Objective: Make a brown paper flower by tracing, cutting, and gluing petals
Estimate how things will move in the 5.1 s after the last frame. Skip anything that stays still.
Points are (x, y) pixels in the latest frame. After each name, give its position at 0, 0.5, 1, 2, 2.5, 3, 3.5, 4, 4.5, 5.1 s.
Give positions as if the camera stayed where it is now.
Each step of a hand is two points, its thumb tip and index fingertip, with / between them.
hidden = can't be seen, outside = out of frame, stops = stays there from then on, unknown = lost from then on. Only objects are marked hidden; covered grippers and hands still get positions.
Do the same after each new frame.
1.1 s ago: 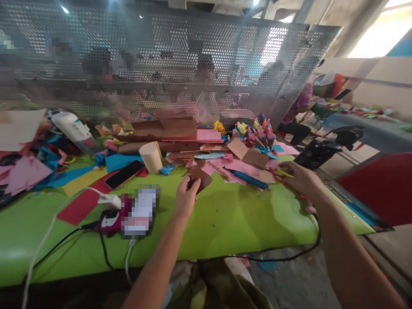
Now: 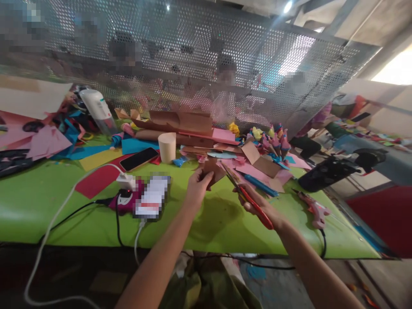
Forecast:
brown paper piece: (213, 172) (214, 173) (216, 174) (216, 175) (217, 176) (218, 177) (220, 180) (221, 183) (224, 187) (224, 189)
left hand: (215, 173)/(212, 175) (217, 174)/(215, 176) (219, 175)/(216, 176) (217, 176)/(217, 177) (217, 173)/(216, 178) (216, 174)/(217, 179) (220, 177)/(220, 183) (223, 180)/(222, 186) (227, 183)/(227, 187) (228, 185)/(228, 188)

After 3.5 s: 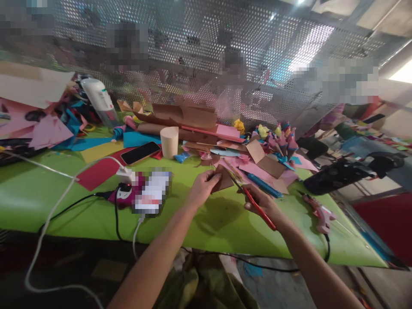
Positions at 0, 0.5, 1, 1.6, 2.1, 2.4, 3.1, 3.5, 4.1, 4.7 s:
brown paper piece: (222, 179) (224, 182) (226, 185) (227, 187) (221, 179) (223, 176) (227, 177) (228, 176) (227, 177) (221, 176)
red and yellow scissors: (250, 197) (253, 197) (253, 197) (254, 198) (268, 181) (272, 179) (287, 183) stops
left hand: (222, 176)/(222, 181) (226, 179)/(224, 184) (230, 182)/(229, 185) (231, 184)/(230, 187) (226, 175)/(223, 178) (231, 182)/(224, 174) (235, 188)/(226, 171) (235, 184)/(229, 173) (227, 177)/(222, 171) (223, 175)/(217, 172)
right hand: (240, 204)/(239, 195) (243, 206)/(242, 195) (242, 204)/(242, 196) (243, 205)/(243, 198) (263, 180)/(263, 172) (270, 177)/(268, 170) (238, 175)/(233, 181) (238, 177)/(233, 185) (236, 183)/(235, 183) (231, 181)/(232, 189)

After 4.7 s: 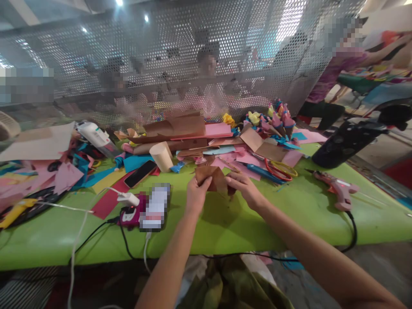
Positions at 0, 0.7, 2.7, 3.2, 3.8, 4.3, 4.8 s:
red and yellow scissors: (278, 170) (278, 170) hidden (236, 197) (238, 197) (240, 196) (245, 196)
right hand: (222, 181)/(227, 188) (244, 174)/(244, 176) unknown

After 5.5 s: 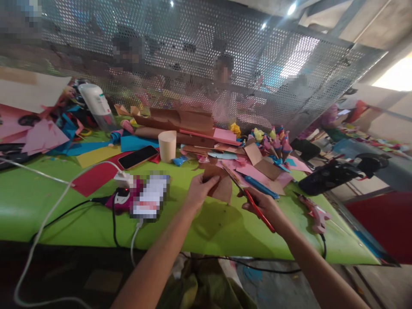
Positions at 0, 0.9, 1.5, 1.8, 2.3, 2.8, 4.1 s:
brown paper piece: (219, 184) (215, 176) (216, 176) (216, 176) (213, 173) (215, 172) (226, 176)
red and yellow scissors: (252, 202) (248, 201) (245, 201) (245, 201) (266, 186) (270, 175) (274, 178)
left hand: (222, 178)/(219, 175) (216, 175)/(214, 173) (216, 175)/(214, 173) (216, 176)/(214, 172) (213, 171)/(210, 172) (216, 178)/(212, 176) (223, 178)/(220, 180)
right hand: (238, 203)/(238, 199) (237, 200)/(234, 198) (233, 200)/(231, 199) (232, 200)/(232, 199) (255, 183)/(257, 180) (265, 170)/(263, 164) (233, 179)/(228, 178)

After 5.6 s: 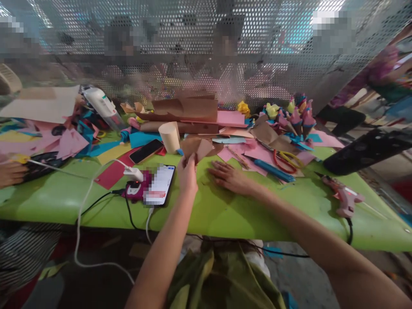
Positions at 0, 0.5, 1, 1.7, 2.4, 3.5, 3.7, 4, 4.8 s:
brown paper piece: (200, 149) (205, 150) (214, 158) (214, 177) (223, 183) (228, 182) stops
wooden pencil: (238, 158) (238, 158) (238, 158) (238, 158) (248, 150) (259, 164) (254, 163) (245, 160) (242, 161)
left hand: (195, 153)/(193, 161) (207, 156)/(204, 161) (214, 164)/(213, 153) (214, 188)/(214, 177) (222, 189)/(227, 183) (224, 188)/(225, 179) (223, 190)/(224, 180) (225, 190)/(230, 181) (225, 190)/(231, 182)
right hand: (215, 180)/(208, 171) (220, 210)/(210, 193) (304, 255)/(293, 256) (248, 177)/(241, 177) (250, 161)/(246, 158) (249, 162)/(243, 166) (239, 166)/(240, 169) (232, 162)/(236, 166) (231, 164)/(236, 167)

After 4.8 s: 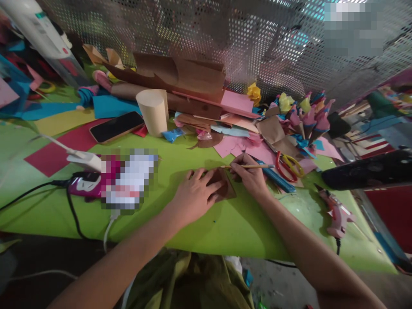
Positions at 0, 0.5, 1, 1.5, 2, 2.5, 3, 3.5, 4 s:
wooden pencil: (248, 167) (249, 165) (250, 167) (252, 173) (252, 174) (252, 167) (247, 167) (250, 168) (251, 175)
right hand: (230, 163)/(234, 168) (230, 164)/(235, 168) (233, 169)/(237, 173) (236, 180)/(242, 184) (238, 183)/(242, 186) (233, 166)/(236, 168) (228, 165)/(232, 168) (231, 169)/(236, 174) (234, 181)/(239, 185)

